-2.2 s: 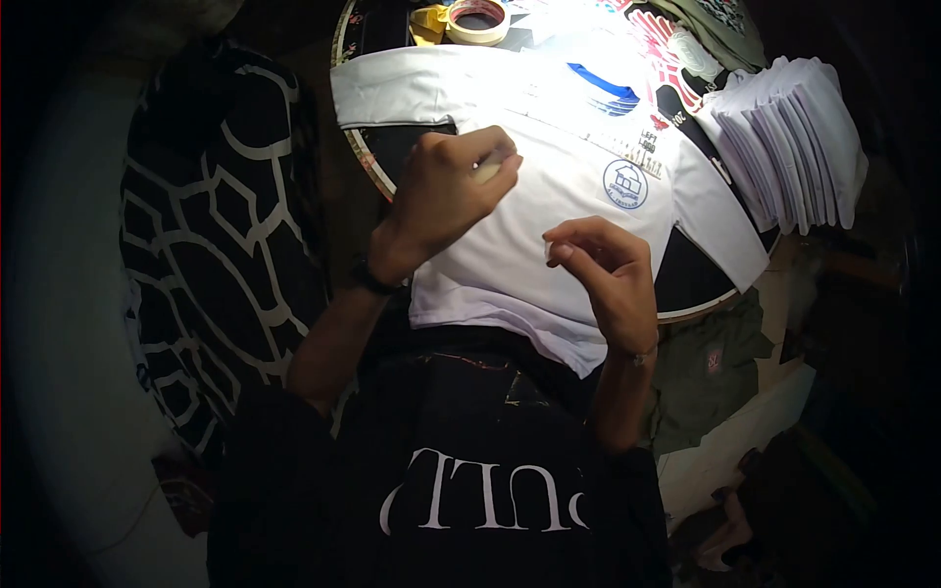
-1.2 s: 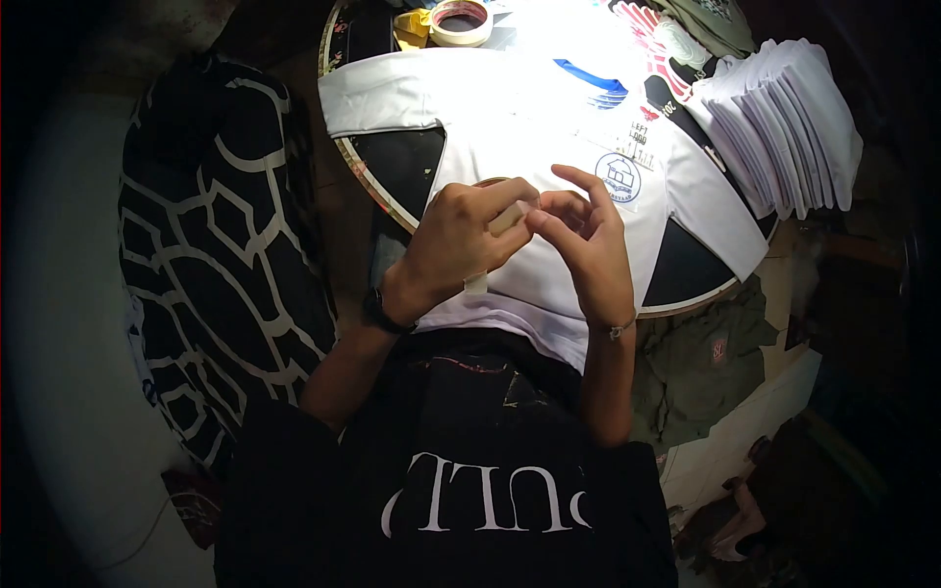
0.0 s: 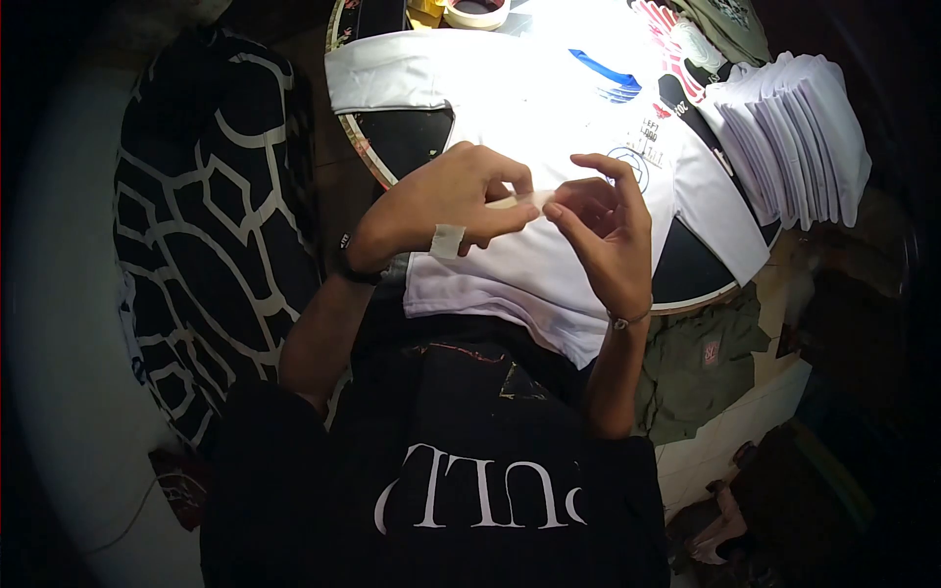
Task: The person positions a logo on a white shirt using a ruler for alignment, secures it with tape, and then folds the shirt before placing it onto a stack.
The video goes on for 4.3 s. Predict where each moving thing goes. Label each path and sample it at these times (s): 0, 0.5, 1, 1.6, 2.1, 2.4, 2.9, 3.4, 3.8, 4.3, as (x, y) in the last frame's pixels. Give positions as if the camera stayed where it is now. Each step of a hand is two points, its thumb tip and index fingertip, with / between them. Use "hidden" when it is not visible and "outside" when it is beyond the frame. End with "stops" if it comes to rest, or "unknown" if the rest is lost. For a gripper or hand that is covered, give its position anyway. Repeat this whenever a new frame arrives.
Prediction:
cream masking tape roll: (503, 204) (505, 213) (511, 216) (516, 222) (520, 226) (520, 229) (497, 181) (487, 152) (459, 39) outside
small piece of masking tape: (447, 241) (451, 254) (458, 255) (472, 276) (474, 276) (474, 275) (478, 288) (443, 226) (408, 111) (469, 43)
small piece of masking tape: (541, 198) (536, 220) (538, 224) (550, 241) (549, 236) (548, 239) (552, 241) (578, 229) (586, 261) (628, 253)
left hand: (527, 215)/(520, 212) (531, 219)/(520, 218) (535, 224)/(517, 222) (539, 238)/(525, 230) (541, 235)/(528, 226) (539, 237)/(528, 225) (545, 239)/(538, 227) (521, 152)/(527, 140) (478, 38)/outside (506, 1)/outside
right hand: (548, 206)/(574, 160) (543, 215)/(541, 216) (544, 217)/(546, 220) (549, 228)/(548, 233) (550, 224)/(553, 226) (548, 229)/(552, 228) (549, 227)/(553, 228) (586, 217)/(587, 219) (594, 251)/(597, 251) (633, 251)/(636, 250)

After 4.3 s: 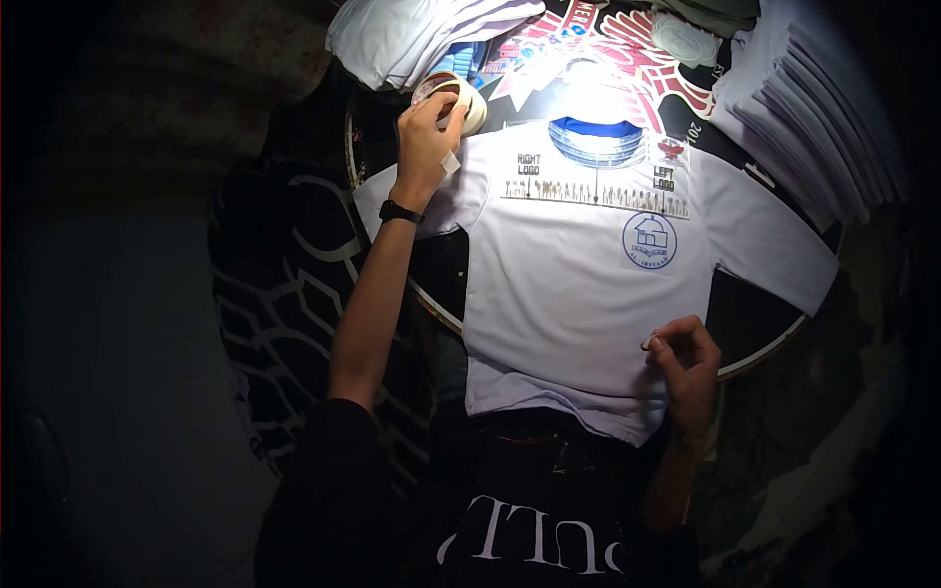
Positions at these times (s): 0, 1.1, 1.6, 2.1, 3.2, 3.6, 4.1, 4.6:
small piece of masking tape: (450, 165) hidden (621, 349) (622, 338) hidden hidden hidden hidden
small piece of masking tape: (647, 344) (703, 300) (735, 300) hidden (718, 250) (679, 246) stops
left hand: (464, 106)/(458, 100) (648, 295)/(653, 263) (659, 300)/(655, 259) (657, 289)/(654, 247) (648, 292)/(659, 241) stops
right hand: (652, 341)/(657, 338) (702, 305)/(712, 291) (731, 302)/(742, 291) unknown

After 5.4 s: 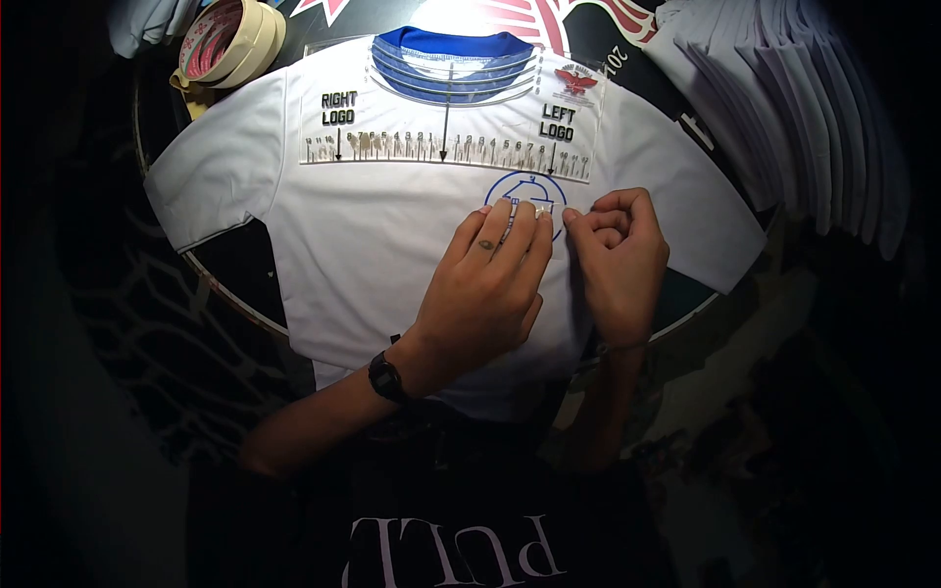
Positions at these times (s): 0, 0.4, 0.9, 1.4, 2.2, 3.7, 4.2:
right hand: (570, 210)/(597, 209) (572, 219)/(602, 213) (577, 272)/(580, 209) (569, 286)/(589, 210) (584, 261)/(593, 194) (581, 273)/(583, 206) (573, 274)/(577, 204)

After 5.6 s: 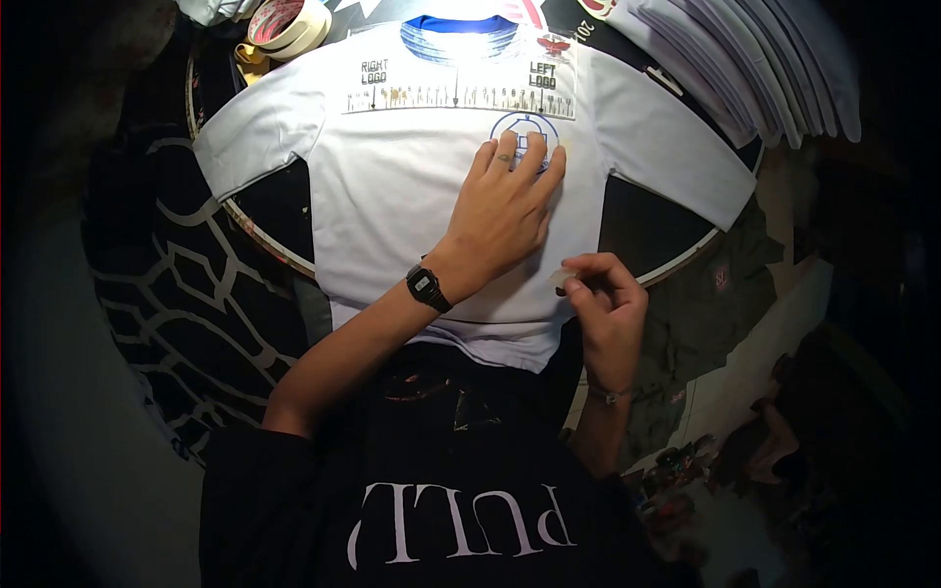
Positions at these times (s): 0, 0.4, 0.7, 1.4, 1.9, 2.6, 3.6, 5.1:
small piece of masking tape: (563, 278) (612, 220) (607, 159) (494, 116) (484, 144) (480, 138) (480, 145) (472, 137)
left hand: (538, 203)/(564, 147) (556, 210)/(559, 148) (562, 213)/(557, 149) (564, 222)/(558, 151) (565, 223)/(558, 152) (567, 225)/(559, 156) (569, 224)/(561, 156) (571, 213)/(571, 169)
right hand: (565, 282)/(565, 261) (624, 222)/(624, 205) (612, 145)/(613, 118) (503, 103)/(502, 100) (492, 123)/(484, 113) (488, 128)/(476, 117) (490, 130)/(475, 116) (500, 156)/(477, 111)

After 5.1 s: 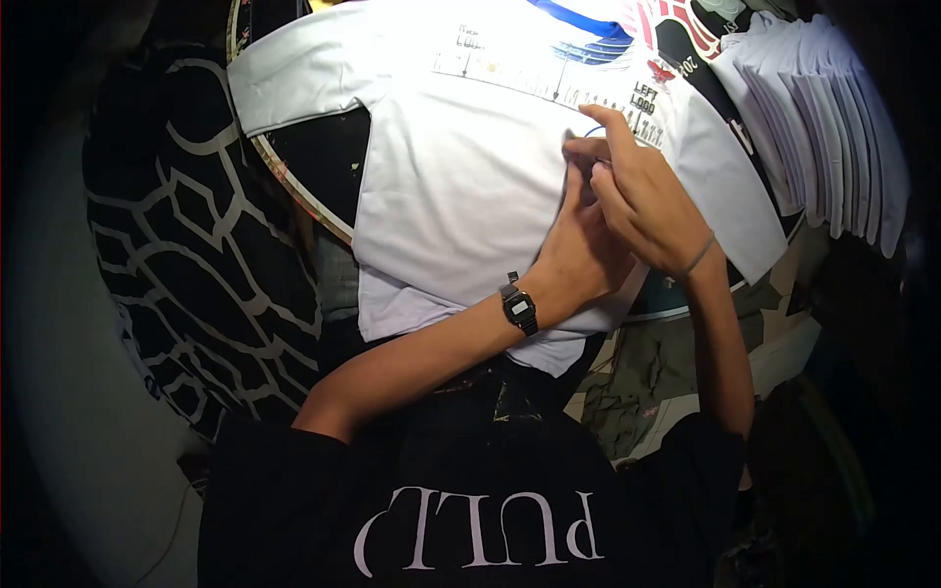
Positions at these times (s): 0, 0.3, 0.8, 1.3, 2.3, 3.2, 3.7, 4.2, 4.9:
left hand: (637, 240)/(649, 199) (634, 256)/(640, 201) (635, 251)/(645, 200) (628, 245)/(640, 184) (571, 230)/(595, 164) (550, 211)/(583, 163) (566, 244)/(587, 183) (561, 205)/(589, 160) (560, 214)/(591, 172)
right hand: (600, 173)/(585, 117) (581, 171)/(573, 111) (597, 162)/(586, 100) (667, 201)/(670, 155) (654, 206)/(669, 146) (645, 218)/(657, 163) (637, 211)/(664, 158) (652, 209)/(668, 154) (637, 210)/(657, 155)

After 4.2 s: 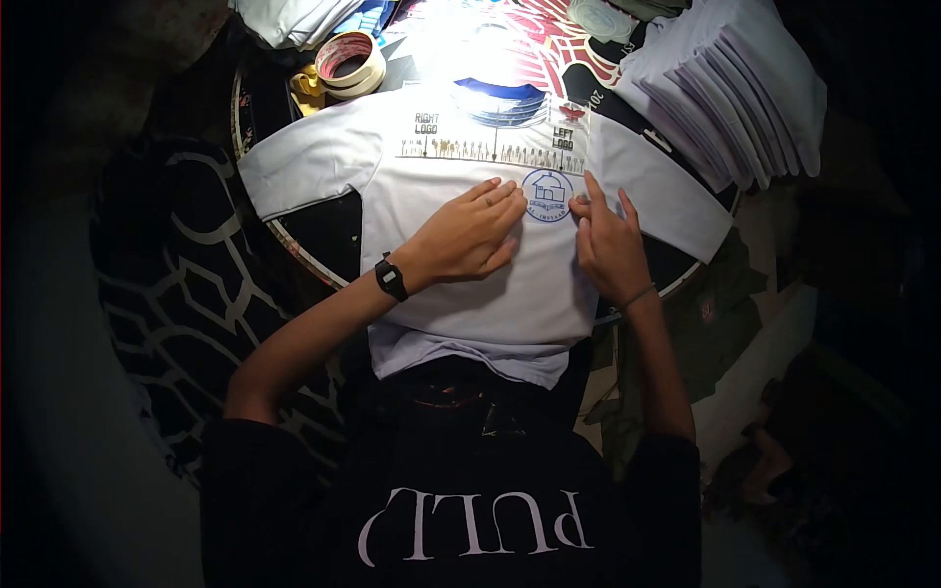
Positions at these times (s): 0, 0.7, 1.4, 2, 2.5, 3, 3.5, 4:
clear logo alignment ruler: (494, 134) (494, 134) (496, 132) (496, 131) (509, 54) (495, 49) stops
white shirt with blue collar: (482, 223) (482, 223) (482, 223) (482, 223) (482, 223) (482, 223) (483, 234) (477, 245)
left hand: (511, 238)/(524, 199) (513, 246)/(528, 207) (413, 134)/(402, 112) (404, 132)/(394, 107) (442, 57)/(430, 36) (396, 177)/(397, 154) (361, 332)/(358, 352) (359, 366)/(358, 372)
right hand: (584, 222)/(587, 177) (574, 227)/(576, 180) (578, 159)/(598, 132) (582, 159)/(612, 128) (591, 75)/(609, 55) (566, 117)/(571, 95) (573, 333)/(588, 350) (564, 371)/(577, 370)

